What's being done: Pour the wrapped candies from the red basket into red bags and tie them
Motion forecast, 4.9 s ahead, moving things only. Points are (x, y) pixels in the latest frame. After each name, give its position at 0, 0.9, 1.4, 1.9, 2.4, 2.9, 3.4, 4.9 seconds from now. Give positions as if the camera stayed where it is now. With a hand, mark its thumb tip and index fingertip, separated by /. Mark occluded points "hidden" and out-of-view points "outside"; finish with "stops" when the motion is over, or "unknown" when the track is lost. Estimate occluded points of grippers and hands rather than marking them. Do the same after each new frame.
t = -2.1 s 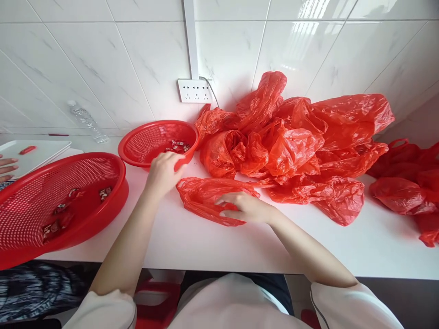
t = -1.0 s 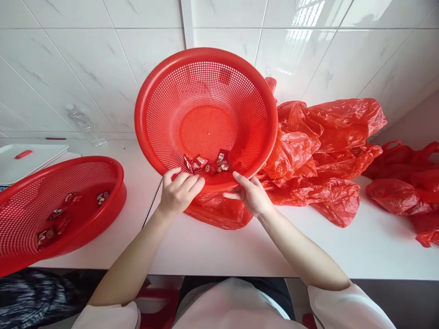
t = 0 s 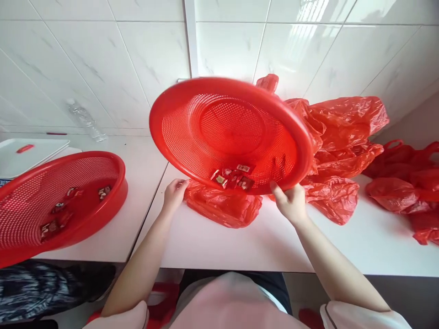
red plastic basket: (230, 135) (179, 137) hidden (1, 252) (67, 208) stops
red plastic basket: (60, 204) hidden hidden (161, 142) stops
red plastic bag: (223, 206) (220, 200) (220, 200) (220, 200) (220, 200) (220, 200) (227, 176) (225, 187)
right hand: (271, 183)/(280, 193) (250, 176)/(245, 172) (177, 223)/(169, 222) (116, 220)/(106, 214) (109, 224)/(111, 214) (258, 201)/(262, 200) (271, 146)/(273, 153) (248, 145)/(244, 146)

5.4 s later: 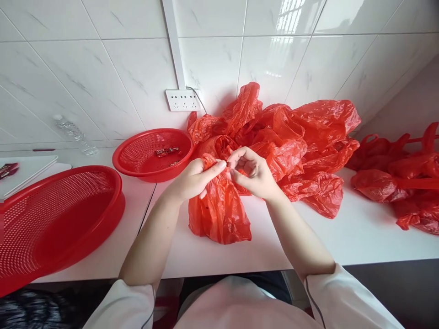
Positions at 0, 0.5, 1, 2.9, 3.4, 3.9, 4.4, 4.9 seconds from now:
red plastic bag: (218, 208) (210, 205) (224, 209) (237, 224) (351, 218) (427, 153) (408, 165) (408, 165)
red plastic bag: hidden hidden hidden (243, 167) (243, 167) (243, 167) (243, 167) (213, 191)
red plastic bag: (281, 152) (281, 152) (281, 152) (281, 152) (281, 152) (281, 152) (281, 150) (314, 138)
left hand: (226, 162)/(219, 181) (220, 162)/(227, 169) (221, 187)/(221, 196) (222, 220)/(225, 224) (217, 219)/(221, 218) (219, 220)/(224, 220) (216, 221)/(223, 222) (212, 202)/(208, 191)
right hand: (229, 174)/(231, 164) (236, 199)/(231, 197) (229, 172)/(215, 163) (234, 218)/(229, 219) (349, 197)/(347, 191) (408, 143)/(420, 141) (305, 149)/(300, 147) (357, 152)/(370, 140)

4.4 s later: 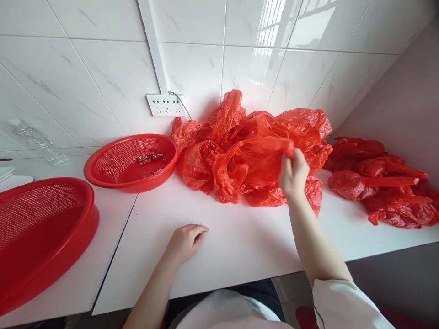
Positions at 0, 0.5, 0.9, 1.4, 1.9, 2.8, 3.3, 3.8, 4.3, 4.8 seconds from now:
red plastic basket: (132, 162) (132, 162) (132, 162) (132, 162) (132, 162) (132, 162) (132, 162) (132, 162) (135, 161) (141, 122)
red plastic bag: (228, 178) (198, 201) (192, 202) (201, 208) (190, 204) (211, 215) (206, 217) (194, 215) (186, 216) (189, 216)
red plastic bag: (264, 157) (294, 146) (291, 66) (256, 108) stops
left hand: (203, 232)/(210, 233) (197, 214)/(193, 202) (182, 204)/(192, 202) (194, 227)/(203, 228) (182, 225)/(192, 228) (178, 239)/(190, 220) (181, 234)/(194, 214) (175, 190)/(180, 186) (151, 187)/(152, 187) (156, 181)/(165, 180)
right hand: (286, 156)/(281, 154) (332, 160)/(341, 148) (301, 91)/(305, 75) (214, 241)/(203, 223) (223, 211)/(217, 203) (241, 172)/(236, 171) unknown

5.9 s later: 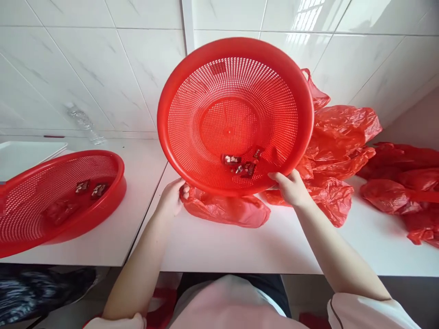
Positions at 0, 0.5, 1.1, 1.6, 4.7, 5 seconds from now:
red plastic basket: (235, 117) (245, 138) (259, 121) (267, 119) (24, 232) (103, 186)
red plastic bag: (226, 207) (222, 211) (219, 200) hidden (223, 203) (223, 203)
left hand: (189, 180)/(186, 185) (192, 191)/(191, 189) (250, 209)/(245, 194) unknown
right hand: (269, 174)/(267, 171) (271, 178)/(270, 175) (281, 171)/(280, 168) (290, 174)/(290, 172) (83, 212)/(99, 206) (108, 244)/(97, 235)

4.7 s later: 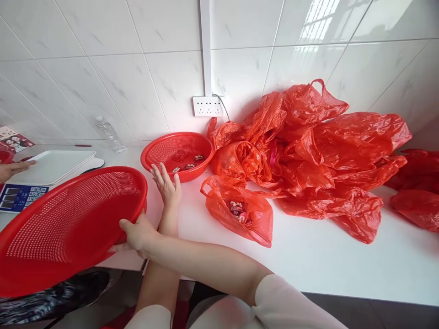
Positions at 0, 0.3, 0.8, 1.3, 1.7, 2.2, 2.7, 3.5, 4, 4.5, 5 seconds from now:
red plastic basket: (72, 228) (145, 190) stops
red plastic bag: (239, 210) (239, 210) (237, 198) (257, 191) (253, 194) (253, 190) (258, 188) (242, 210) (334, 198) outside outside
left hand: (178, 175)/(161, 164) (178, 174)/(178, 171) (209, 161)/(208, 160) (267, 182)/(268, 166) (253, 160)/(258, 178) (242, 182)/(254, 178) (238, 172)/(240, 171) (215, 179)/(214, 178) (206, 178)/(204, 179) (207, 180)/(206, 178) (215, 187)/(215, 189)
right hand: (113, 213)/(124, 208) (138, 244)/(129, 235) (262, 222)/(253, 214) (265, 170)/(259, 170) (268, 167)/(263, 165) (265, 156)/(251, 154) (269, 167)/(261, 164) (259, 206)/(255, 182) (352, 181)/(342, 180) (416, 162)/(412, 159) (302, 156)/(296, 152)

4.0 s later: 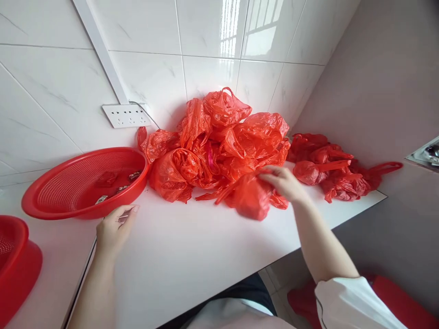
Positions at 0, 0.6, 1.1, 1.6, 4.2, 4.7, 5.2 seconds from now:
red plastic basket: (86, 183) (86, 183) (86, 183) (86, 183) (86, 183) (94, 186) (96, 150)
red plastic bag: (251, 196) (320, 157) (310, 166) stops
red plastic bag: (232, 146) (232, 146) (229, 146) (167, 213) (154, 246) (134, 256) (135, 266)
left hand: (138, 209)/(138, 209) (141, 210)/(141, 208) (152, 216)/(155, 217) unknown
right hand: (262, 175)/(257, 175) (292, 152)/(291, 150) (230, 160)/(226, 157) (177, 272)/(157, 266) (187, 232)/(175, 230) (177, 242)/(166, 243) (168, 186)/(165, 182)

